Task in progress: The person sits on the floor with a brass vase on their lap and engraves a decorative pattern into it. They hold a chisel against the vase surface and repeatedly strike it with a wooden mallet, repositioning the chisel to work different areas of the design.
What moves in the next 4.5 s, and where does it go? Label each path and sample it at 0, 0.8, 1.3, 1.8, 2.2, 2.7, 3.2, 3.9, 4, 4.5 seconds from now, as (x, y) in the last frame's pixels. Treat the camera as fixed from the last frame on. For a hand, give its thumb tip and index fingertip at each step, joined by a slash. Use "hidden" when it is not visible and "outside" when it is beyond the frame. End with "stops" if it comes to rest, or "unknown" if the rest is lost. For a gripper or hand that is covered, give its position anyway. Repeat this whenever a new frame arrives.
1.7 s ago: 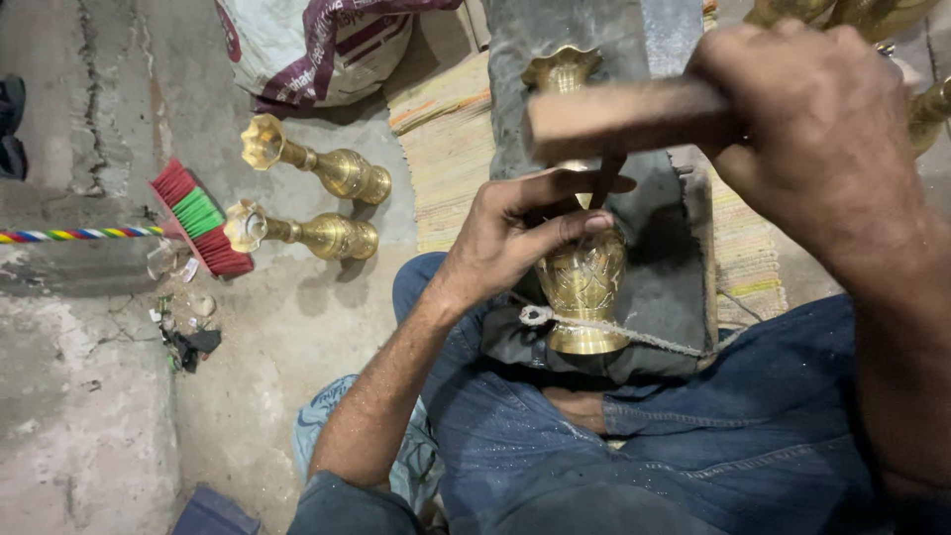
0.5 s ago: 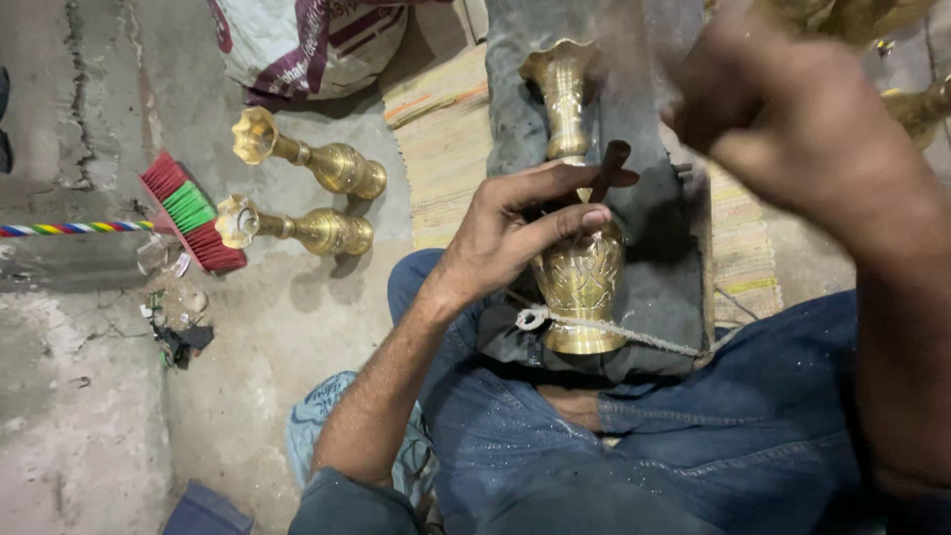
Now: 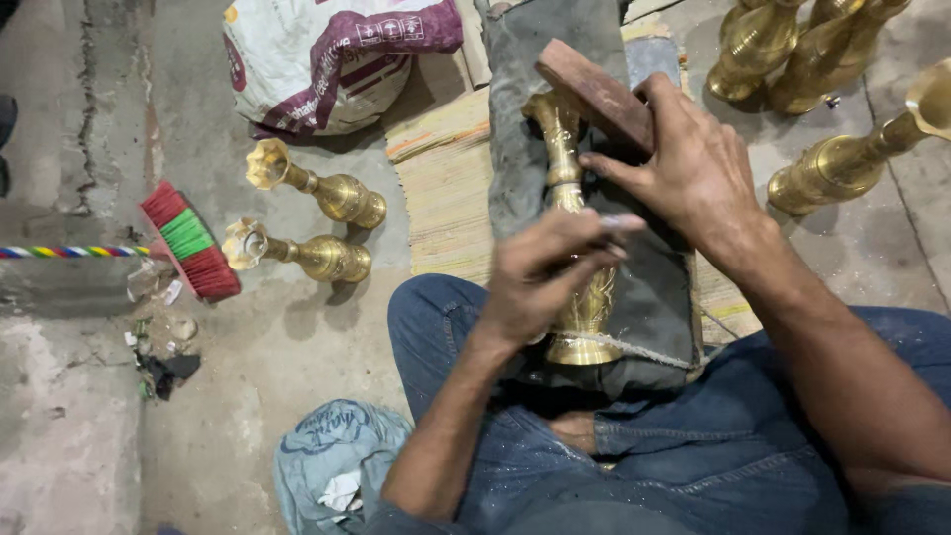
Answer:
wooden block mallet: (599, 97) (632, 117) (616, 45) (586, 145) (617, 136) (621, 150) (612, 164) (640, 94) (613, 162) (625, 141)
dark metal chisel: (602, 238) (511, 201) (559, 191) (575, 202) (584, 211) (585, 213) (583, 214) (580, 209) (582, 212) (577, 202)
left hand: (620, 260)/(628, 224) (550, 218)/(542, 181) (574, 218)/(575, 185) (586, 238)/(592, 210) (590, 244)/(599, 215) (588, 246)/(591, 214) (589, 246)/(595, 218) (588, 243)/(591, 213) (588, 239)/(591, 211) (585, 234)/(591, 207)
right hand: (595, 165)/(647, 110) (627, 174)/(669, 125) (652, 117)/(676, 57) (636, 178)/(625, 129) (659, 168)/(659, 119) (667, 177)/(663, 140) (670, 173)/(661, 145) (645, 162)/(650, 126) (684, 190)/(677, 155) (670, 165)/(654, 112)

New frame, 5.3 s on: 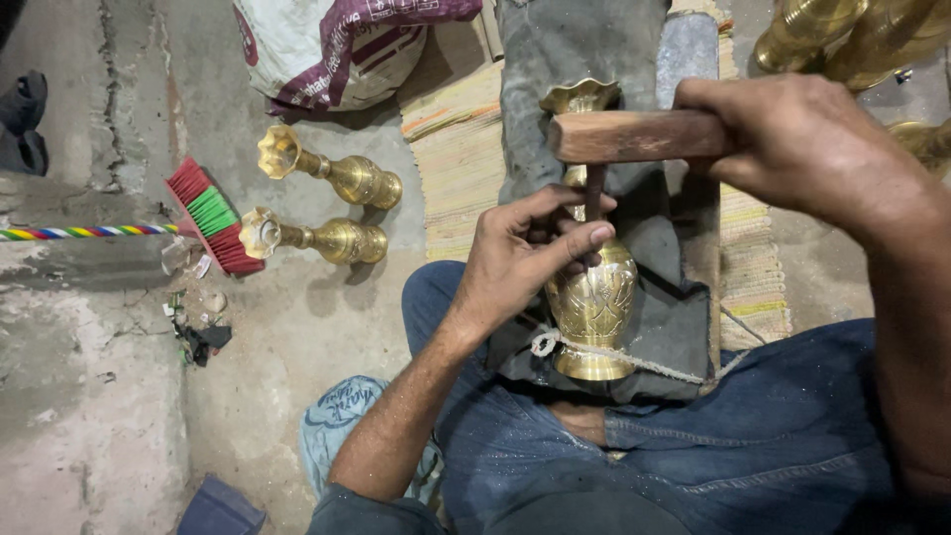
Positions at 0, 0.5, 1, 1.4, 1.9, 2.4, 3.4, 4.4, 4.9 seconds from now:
wooden block mallet: (643, 135) (674, 80) (647, 134) (666, 94) (669, 111) (673, 38) (657, 107) (658, 38) (648, 110)
dark metal chisel: (593, 199) (588, 193) (589, 199) (592, 191) (601, 186) (602, 180) (599, 187) stops
right hand: (697, 159)/(684, 95) (680, 155)/(681, 106) (718, 166)/(705, 122) (711, 153)/(718, 125) (737, 147)/(745, 107) (712, 132)/(727, 89) (729, 135)/(712, 92) (687, 130)/(678, 74) (736, 134)/(714, 87)

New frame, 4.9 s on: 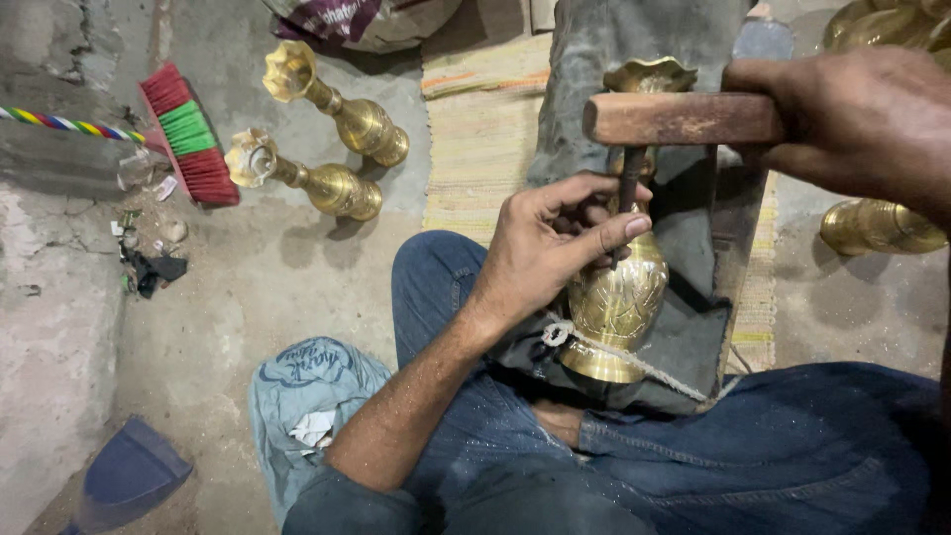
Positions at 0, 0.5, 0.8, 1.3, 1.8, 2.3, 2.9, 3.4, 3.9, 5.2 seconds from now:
wooden block mallet: (684, 119) (696, 101) (711, 61) (681, 121) (689, 115) (709, 65) (705, 70) (679, 102) (677, 119) (660, 204)
dark metal chisel: (629, 184) (626, 177) (627, 182) (625, 183) (622, 182) (623, 189) (619, 183) (618, 186) (618, 188) (518, 251)
left hand: (636, 228)/(641, 194) (634, 225)/(642, 189) (636, 229)/(641, 192) (631, 229)/(640, 187) (632, 230)/(636, 195) (630, 238)/(636, 198) (626, 232)/(634, 198) (623, 236)/(634, 200) (621, 237)/(632, 200) (541, 247)/(541, 232)
right hand: (765, 161)/(754, 109) (750, 148)/(755, 102) (743, 152)/(753, 111) (767, 162)/(756, 109) (751, 154)/(746, 99) (712, 158)/(710, 97) (722, 136)/(735, 97) (733, 145)/(745, 111) (740, 150)/(743, 103) (665, 270)/(702, 250)

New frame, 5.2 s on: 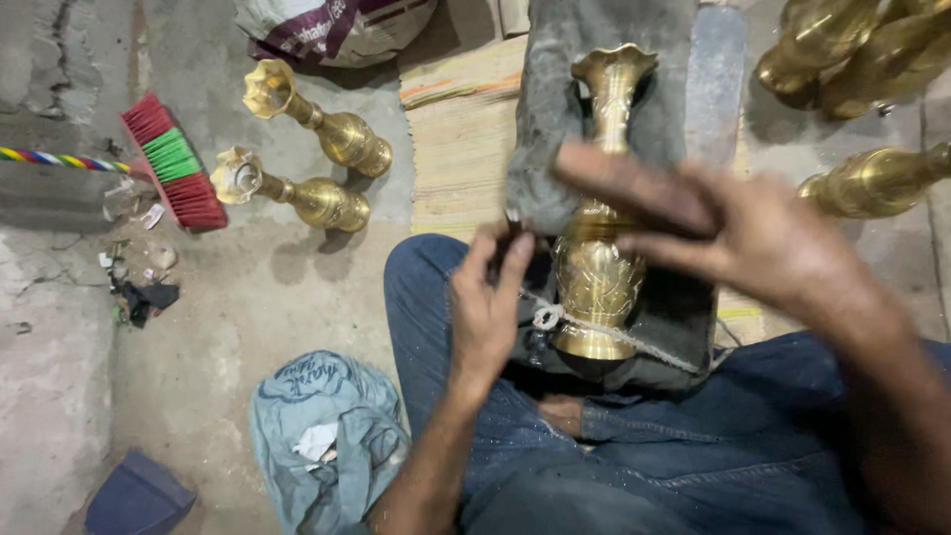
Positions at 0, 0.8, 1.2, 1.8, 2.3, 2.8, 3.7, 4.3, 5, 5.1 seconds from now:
wooden block mallet: (639, 190) (643, 187) (593, 126) (567, 182) (603, 171) (598, 198) (671, 67) (647, 91) (642, 119) (674, 67)
dark metal chisel: (505, 245) (522, 268) (569, 244) (501, 221) (535, 217) (535, 241) (590, 186) (612, 169) (614, 177) (612, 177)
left hand: (527, 240)/(527, 225) (550, 275)/(545, 247) (598, 257)/(583, 216) (529, 217)/(521, 206) (554, 238)/(542, 217) (550, 257)/(539, 237) (600, 221)/(587, 180) (624, 205)/(609, 166) (621, 215)/(604, 182) (620, 213)/(599, 189)
right hand: (650, 253)/(684, 231) (653, 247)/(685, 202) (688, 165)/(690, 112) (586, 239)/(632, 176) (620, 240)/(648, 173) (626, 272)/(624, 159) (698, 153)/(734, 96) (699, 144)/(705, 87) (694, 153)/(702, 114) (686, 150)/(709, 111)

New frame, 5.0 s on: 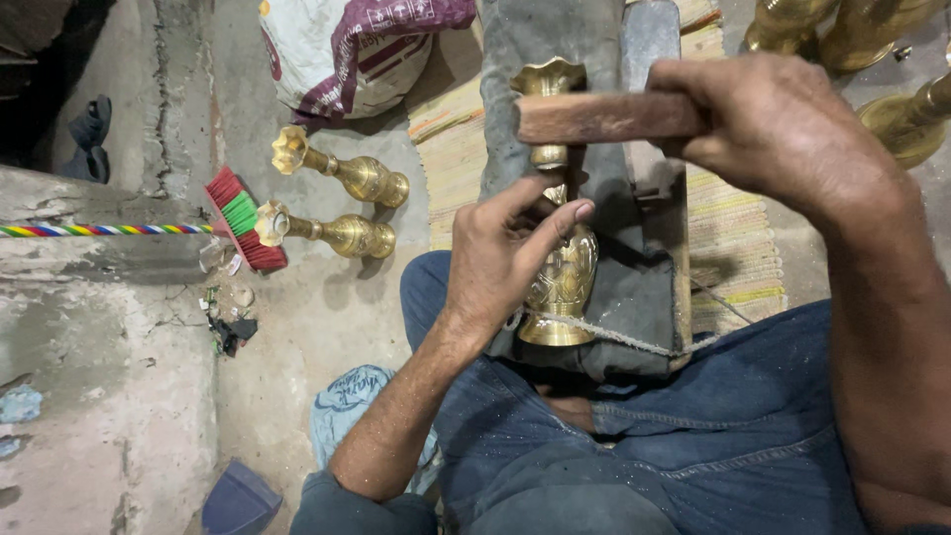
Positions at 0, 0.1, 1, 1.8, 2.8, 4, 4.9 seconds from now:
wooden block mallet: (609, 117) (622, 65) (615, 116) (647, 57) (618, 114) (627, 105) (620, 112)
right hand: (667, 141)/(668, 102) (650, 141)/(667, 99) (680, 146)/(682, 108) (654, 136)/(661, 69) (692, 141)/(688, 100) (689, 133)/(685, 89) (684, 141)/(673, 85)

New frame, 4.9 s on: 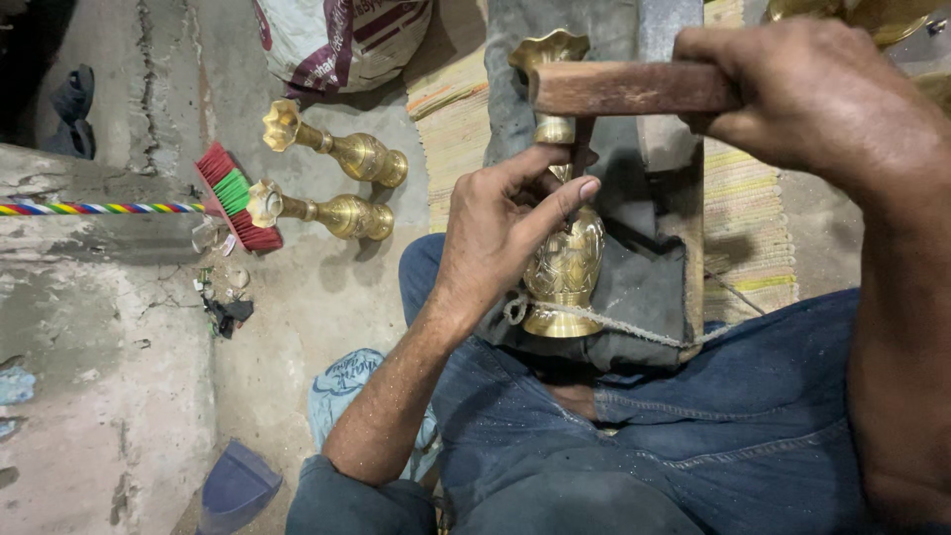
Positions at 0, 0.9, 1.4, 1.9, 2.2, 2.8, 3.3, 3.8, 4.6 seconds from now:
wooden block mallet: (633, 88) (632, 90) (624, 86) (645, 69) (689, 26) (635, 89) (633, 86) (640, 73) (667, 48)
right hand: (700, 120)/(691, 59) (716, 122)/(707, 82) (696, 129)/(703, 87) (688, 109)/(686, 55) (689, 94)/(723, 79) (706, 130)/(705, 94) (703, 138)/(700, 90) (685, 112)/(682, 59) (688, 125)/(692, 85)

